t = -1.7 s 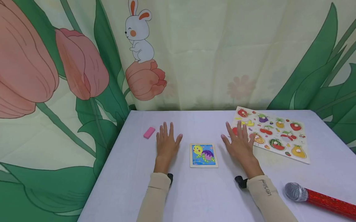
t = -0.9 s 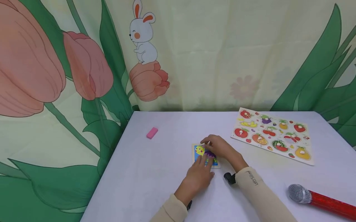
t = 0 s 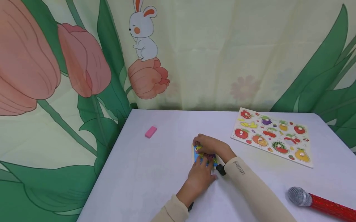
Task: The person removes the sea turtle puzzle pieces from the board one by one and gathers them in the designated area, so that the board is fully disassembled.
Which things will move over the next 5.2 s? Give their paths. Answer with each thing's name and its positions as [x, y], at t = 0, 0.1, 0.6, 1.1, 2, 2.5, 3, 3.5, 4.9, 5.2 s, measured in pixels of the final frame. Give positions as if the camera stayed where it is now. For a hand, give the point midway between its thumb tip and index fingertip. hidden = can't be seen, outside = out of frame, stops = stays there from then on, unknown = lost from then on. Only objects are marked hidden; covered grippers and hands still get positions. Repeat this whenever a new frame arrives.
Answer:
blue puzzle piece with yellow turtle head: [198, 149] [198, 148] [198, 148] [199, 148] [222, 146] [222, 146] hidden hidden [222, 145] [222, 145]
blue puzzle edge piece with yellow patch: [205, 149] [205, 149] [205, 149] [205, 149] [205, 149] [205, 149] [206, 148] [205, 148] [230, 145] [230, 145]
right hand: [197, 150] [197, 151] [197, 149] [198, 148] [223, 143] [222, 143] [204, 151] [202, 151] [234, 144] [233, 144]

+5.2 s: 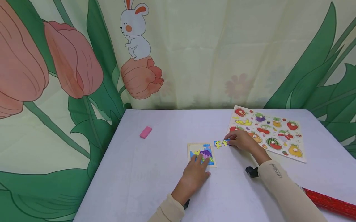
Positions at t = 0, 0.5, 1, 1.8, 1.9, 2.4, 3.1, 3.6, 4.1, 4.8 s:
blue puzzle corner piece with purple tip: [207, 147] [207, 147] [207, 147] [208, 147] [208, 145] [228, 140] [237, 143] stops
left hand: [212, 168] [212, 168] [212, 168] [213, 167] [212, 167] [213, 167] [213, 168] [212, 168] [213, 170] [215, 175]
right hand: [228, 142] [228, 143] [210, 148] [208, 150] [208, 149] [229, 139] [238, 142] [238, 143] [209, 145] [194, 153]

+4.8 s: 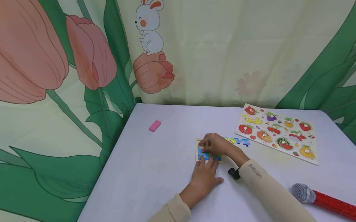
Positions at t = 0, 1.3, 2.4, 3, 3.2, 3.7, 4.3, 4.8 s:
blue puzzle piece with yellow turtle neck: [201, 150] [202, 149] [202, 150] [225, 145] [228, 150] [229, 150] hidden hidden
right hand: [202, 149] [202, 151] [202, 150] [226, 144] [230, 148] [225, 148] [209, 150] [209, 149]

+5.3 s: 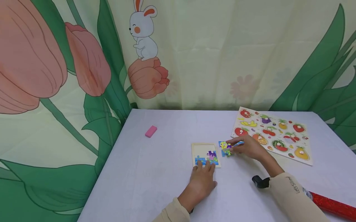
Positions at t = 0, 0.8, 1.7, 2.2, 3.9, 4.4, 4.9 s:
purple and green puzzle piece: [229, 147] [235, 152] hidden hidden [236, 152] stops
purple shell puzzle piece with blue edge: [212, 154] [212, 154] [212, 153] [226, 146] [244, 153] stops
left hand: [218, 175] [217, 175] [218, 175] [218, 176] [223, 183] stops
right hand: [229, 147] [237, 153] [216, 155] [230, 146] [237, 149] [201, 159] [202, 160]

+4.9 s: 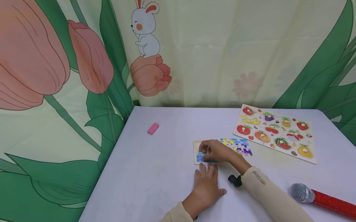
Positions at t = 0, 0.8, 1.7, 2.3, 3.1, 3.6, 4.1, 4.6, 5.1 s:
blue water puzzle corner piece: [201, 157] [202, 153] [230, 161] stops
blue puzzle piece with green flipper: [208, 158] [208, 158] [208, 158] [208, 158] [207, 157] [211, 153] [234, 155] [241, 161] [241, 161]
right hand: [203, 157] [205, 151] [232, 160] [218, 156] [212, 159] [216, 151] [237, 154] [246, 161] [245, 162]

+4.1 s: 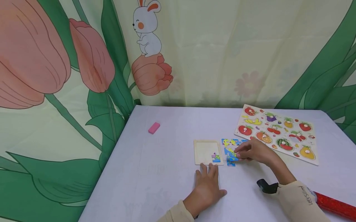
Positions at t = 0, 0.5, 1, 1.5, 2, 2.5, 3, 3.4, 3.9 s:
blue puzzle piece with green flipper: [235, 156] [242, 162] stops
blue puzzle corner piece with pink tab: [216, 158] [216, 158] [216, 158] [216, 158] [216, 158] [216, 157] [217, 157] [236, 157] hidden
right hand: [238, 155] [248, 162] [247, 162] [231, 154] [218, 158] [219, 157] [220, 155] [238, 154] unknown

